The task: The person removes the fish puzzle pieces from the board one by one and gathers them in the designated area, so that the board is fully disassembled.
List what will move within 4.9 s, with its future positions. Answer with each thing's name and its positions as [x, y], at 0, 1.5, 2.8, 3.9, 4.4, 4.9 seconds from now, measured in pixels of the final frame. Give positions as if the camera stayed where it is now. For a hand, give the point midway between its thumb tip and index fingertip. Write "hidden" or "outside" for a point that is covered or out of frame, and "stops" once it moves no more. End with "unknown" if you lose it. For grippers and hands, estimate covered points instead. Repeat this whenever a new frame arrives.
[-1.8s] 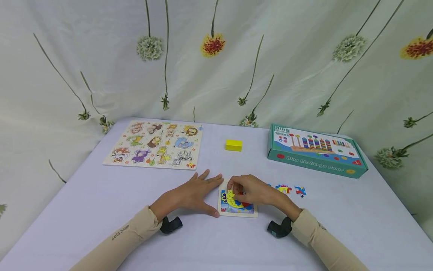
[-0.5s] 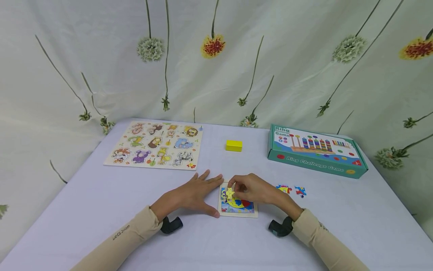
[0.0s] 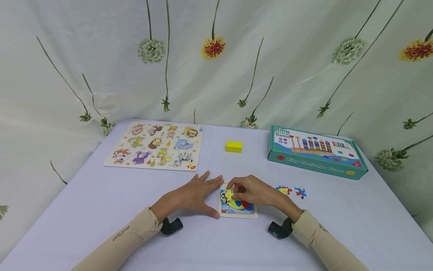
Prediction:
yellow and black fish tail puzzle piece: [227, 196] [267, 198] [270, 203] [269, 204] [269, 204] hidden
right hand: [221, 194] [263, 197] [266, 202] [260, 193] [244, 190] [231, 193]

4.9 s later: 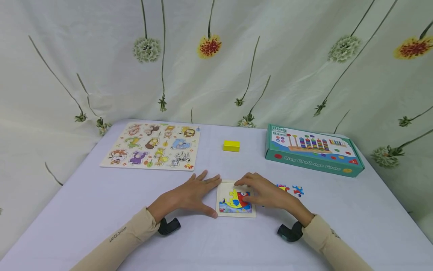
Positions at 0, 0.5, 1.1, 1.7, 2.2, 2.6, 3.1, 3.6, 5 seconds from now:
yellow fish body puzzle piece: [235, 196] [235, 196] [235, 196] [236, 195] [235, 195] [235, 195] [235, 195] [235, 194] [269, 195]
right hand: [229, 192] [228, 193] [228, 193] [229, 193] [228, 192] [227, 192] [227, 192] [227, 192] [262, 193]

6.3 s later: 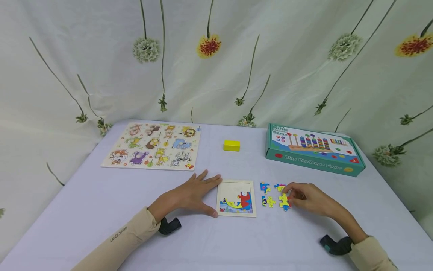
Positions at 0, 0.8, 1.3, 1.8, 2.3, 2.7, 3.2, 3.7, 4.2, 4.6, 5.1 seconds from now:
right hand: [276, 198] [276, 197] [276, 195] [276, 195] [271, 188] [253, 186] [237, 194] stops

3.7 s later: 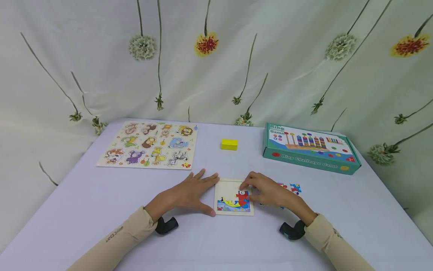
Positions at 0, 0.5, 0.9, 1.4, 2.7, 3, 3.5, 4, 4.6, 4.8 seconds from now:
red fish eye puzzle piece: [242, 196] [242, 196] [242, 195] [243, 195] [242, 193] [249, 187] [264, 188] [284, 194] [298, 200] [299, 202]
right hand: [234, 195] [233, 195] [233, 195] [234, 197] [234, 195] [240, 191] [257, 191] [277, 196] [290, 204] [290, 205]

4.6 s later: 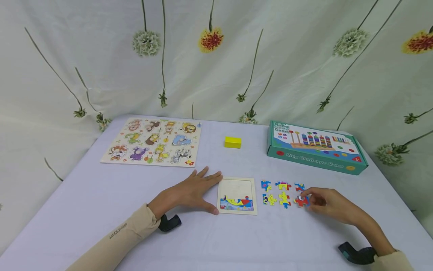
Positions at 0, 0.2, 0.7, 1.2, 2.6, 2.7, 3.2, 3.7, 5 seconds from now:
right hand: [294, 204] [294, 205] [294, 204] [294, 198] [224, 197] [221, 198] [221, 200] [221, 200] [217, 198]

